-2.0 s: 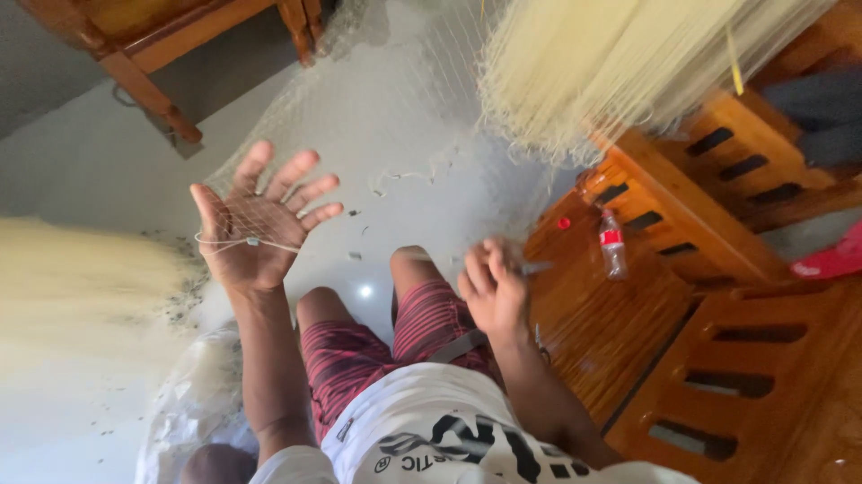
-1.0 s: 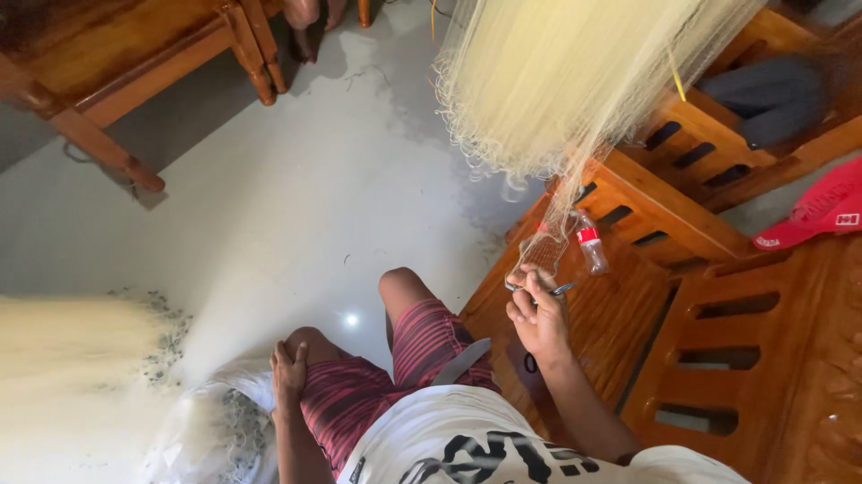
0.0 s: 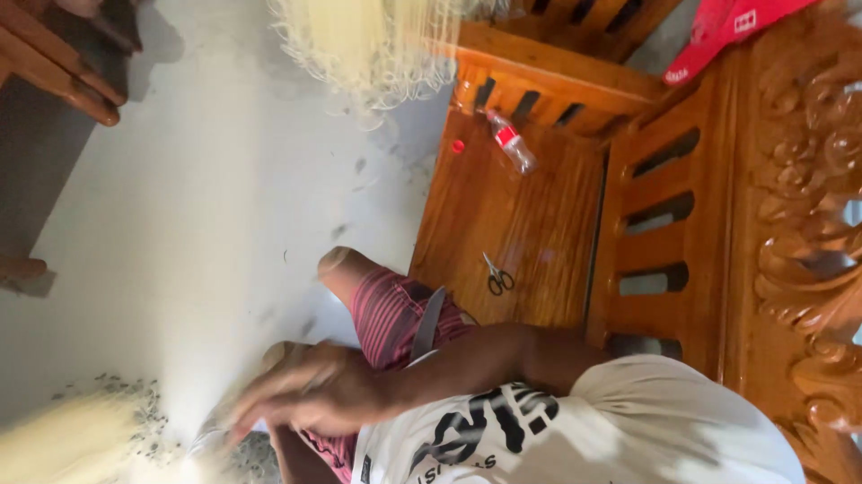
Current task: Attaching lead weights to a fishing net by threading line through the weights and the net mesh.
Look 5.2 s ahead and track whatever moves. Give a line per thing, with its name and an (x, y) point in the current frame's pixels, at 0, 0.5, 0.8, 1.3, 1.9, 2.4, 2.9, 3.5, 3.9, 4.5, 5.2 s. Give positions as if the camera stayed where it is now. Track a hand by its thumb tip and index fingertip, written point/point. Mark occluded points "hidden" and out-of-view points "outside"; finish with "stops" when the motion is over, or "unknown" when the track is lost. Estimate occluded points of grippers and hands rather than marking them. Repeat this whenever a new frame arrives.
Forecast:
pale yellow fishing net with lead weights: (364, 47) (315, 94) (318, 108) (334, 115) (313, 125) (291, 173) (313, 185) (284, 224) (284, 234) (226, 306) (222, 279)
black-handled scissors: (497, 276) (497, 276) (497, 276) (497, 276) (497, 276) (497, 276) (497, 276) (497, 276) (497, 276) (497, 276) (501, 295)
thin dark pen-like tool: (344, 336) (264, 409) (293, 372) (294, 387) (380, 382) (374, 382) (367, 382) (352, 402) (347, 402) (394, 371) (424, 351)
left hand: (271, 381)/(262, 388) (278, 384)/(266, 394) (280, 386)/(271, 400) (302, 357)/(295, 367) (240, 367)/(162, 331) (240, 395)/(150, 383) (183, 407)/(158, 361) (180, 471)/(148, 463) (212, 448)/(156, 479) (207, 455)/outside (199, 465)/outside
right hand: (266, 419)/(241, 415) (212, 439)/(188, 446) (248, 383)/(233, 376) (250, 385)/(235, 383) (350, 365)/(326, 360) (355, 334)/(337, 338) (380, 316)/(363, 312) (366, 333)/(347, 332) (358, 350)/(331, 347) (446, 311)/(444, 296) (496, 298)/(496, 299)

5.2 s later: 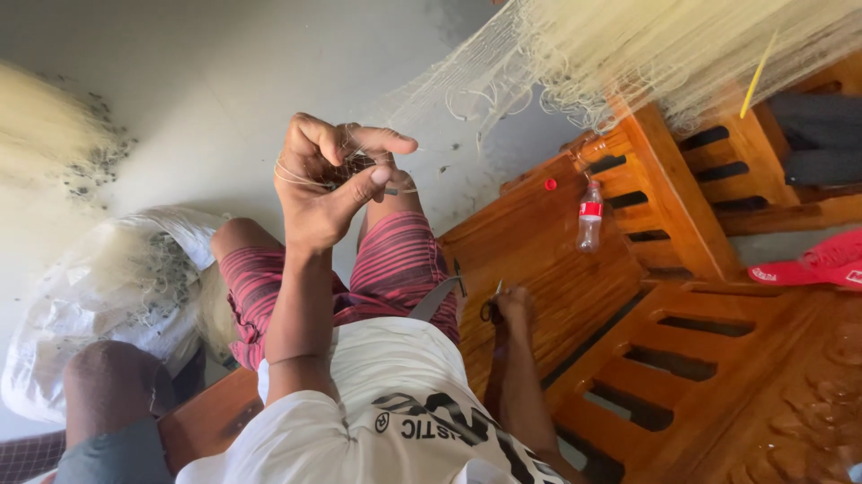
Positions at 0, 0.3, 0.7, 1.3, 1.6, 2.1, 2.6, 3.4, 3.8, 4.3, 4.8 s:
pale yellow fishing net with lead weights: (620, 54) (639, 55) (635, 56) (607, 67) (642, 18) outside (668, 4) (642, 20) (631, 40) (608, 47) (606, 45)
black-handled scissors: (493, 305) (495, 311) (494, 299) (467, 278) (450, 263) (447, 235) (453, 204) (417, 246) (406, 237) (393, 209) (404, 198)
left hand: (383, 172)/(333, 159) (381, 171)/(341, 161) (370, 179)/(341, 166) (376, 185)/(348, 172) (365, 185)/(342, 170) (363, 191)/(348, 184) (354, 196)/(348, 183) (370, 155)/(303, 161) (351, 153)/(284, 170) (349, 156)/(284, 176) (360, 159)/(300, 185)
right hand: (503, 301)/(502, 302) (490, 310)/(496, 311) (493, 301)/(497, 299) (462, 292)/(463, 267) (448, 283)/(445, 258) (441, 248)/(445, 204) (438, 214)/(451, 184) (395, 274)/(405, 228) (398, 281)/(390, 229) (390, 248)/(382, 197) (392, 236)/(391, 182)

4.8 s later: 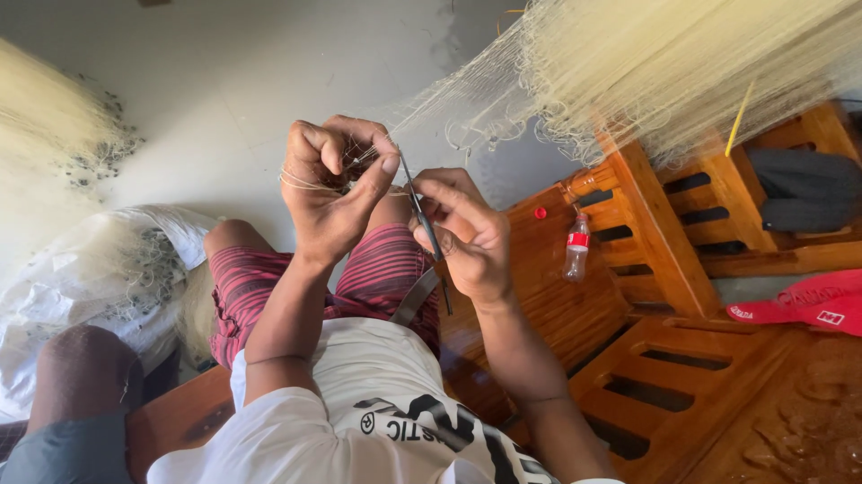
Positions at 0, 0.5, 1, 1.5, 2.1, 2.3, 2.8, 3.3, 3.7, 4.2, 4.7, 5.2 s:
pale yellow fishing net with lead weights: (633, 74) (623, 79) (616, 78) (620, 81) (610, 72) (609, 74) (605, 75) (605, 74) (617, 71) (670, 76) (693, 85) (653, 125)
black-handled scissors: (418, 206) (416, 202) (429, 221) (454, 200) (448, 194) (441, 194) (440, 193) (438, 196) (448, 198) (547, 241) (517, 328) (538, 338)
left hand: (398, 155)/(341, 173) (401, 159)/(344, 177) (394, 167)/(346, 175) (379, 184)/(336, 181) (381, 196)/(341, 187) (383, 199)/(344, 190) (389, 199)/(350, 192) (389, 203)/(350, 193) (391, 198)/(353, 190) (363, 171)/(356, 156) (325, 135)/(359, 122) (314, 145)/(350, 161)
right hand: (415, 233)/(419, 183) (416, 232)/(420, 187) (429, 249)/(434, 204) (452, 212)/(460, 193) (462, 193)/(456, 192) (456, 193)/(449, 191) (456, 194)/(448, 192) (458, 193)/(449, 193) (467, 198)/(453, 197) (538, 249)/(551, 238) (511, 336)/(515, 330) (490, 306)/(493, 298)

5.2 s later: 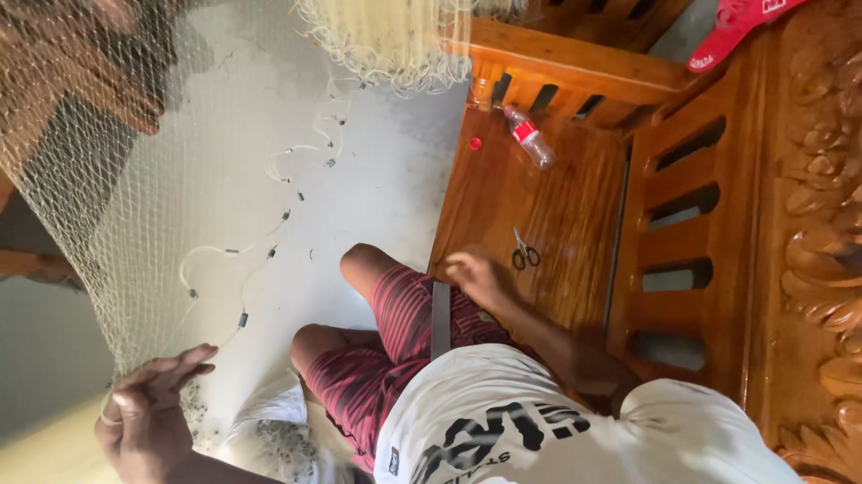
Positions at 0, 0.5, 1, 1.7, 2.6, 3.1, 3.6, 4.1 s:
pale yellow fishing net with lead weights: (364, 47) (404, 57) (420, 67) (412, 86) (426, 104) (426, 79) (423, 45) (417, 56)
left hand: (123, 393)/(169, 363) (215, 353)/(243, 329) (302, 329)/(284, 332) (288, 344)/(274, 351) (287, 342)/(275, 345) (279, 357)/(267, 359) (258, 356)/(253, 361) (260, 359)/(254, 360)
right hand: (451, 273)/(449, 264) (287, 327)/(274, 326) (434, 205)/(425, 199) (460, 200)/(438, 203) (453, 227)/(452, 197) (498, 185)/(498, 173) (551, 162)/(539, 148) (536, 176)/(526, 159)

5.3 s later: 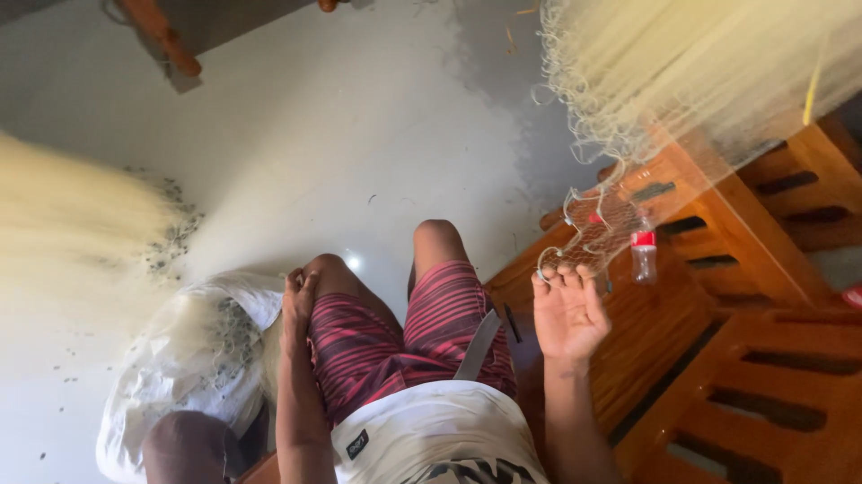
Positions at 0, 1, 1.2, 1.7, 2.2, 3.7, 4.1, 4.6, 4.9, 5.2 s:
pale yellow fishing net with lead weights: (667, 87) (668, 95) (674, 96) (651, 84) (657, 100) (698, 74) (738, 45) (652, 61) (720, 24) (722, 64)
left hand: (315, 270)/(300, 268) (317, 271)/(302, 272) (367, 263)/(360, 261) (448, 225)/(463, 214) (363, 255)/(402, 186) (376, 202)/(386, 211) (337, 287)/(331, 301) (346, 306)/(349, 315) (354, 289)/(352, 295) (354, 292)/(346, 295)
right hand: (593, 286)/(584, 267) (504, 248)/(490, 228) (459, 244)/(442, 224) (484, 271)/(464, 250) (497, 276)/(481, 256) (498, 293)/(469, 270) (567, 308)/(552, 282) (569, 303)/(548, 278) (568, 303)/(552, 279) (551, 287)/(539, 258)

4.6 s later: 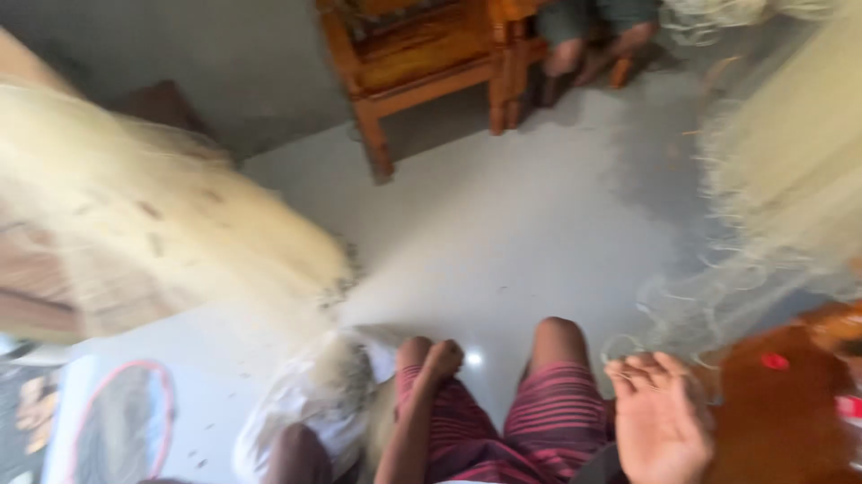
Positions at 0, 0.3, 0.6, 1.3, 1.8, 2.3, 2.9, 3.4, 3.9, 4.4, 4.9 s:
pale yellow fishing net with lead weights: (788, 181) outside outside (859, 229) (858, 227) (814, 259) (802, 271) (793, 269) (791, 272) (795, 282) (765, 278)
black-handled scissors: (693, 482) (693, 482) (693, 482) (693, 482) (693, 482) (693, 482) (693, 482) (693, 482) (693, 482) (693, 482) (647, 452)
left hand: (451, 362)/(450, 372) (459, 355)/(455, 360) (459, 356)/(451, 358) (529, 353)/(535, 358) (543, 300)/(575, 246) (545, 287)/(577, 277) (546, 285)/(568, 274) (548, 295)/(559, 280) (562, 337)/(564, 321) (547, 296)/(548, 289) (546, 297)/(548, 294)
right hand: (683, 390)/(663, 358) (683, 394)/(668, 364) (667, 377)/(657, 345) (628, 350)/(616, 323) (637, 363)/(623, 335) (608, 367)/(594, 341) (613, 364)/(601, 338) (596, 387)/(578, 355) (586, 387)/(571, 358) (616, 399)/(615, 377) (640, 446)/(642, 440)

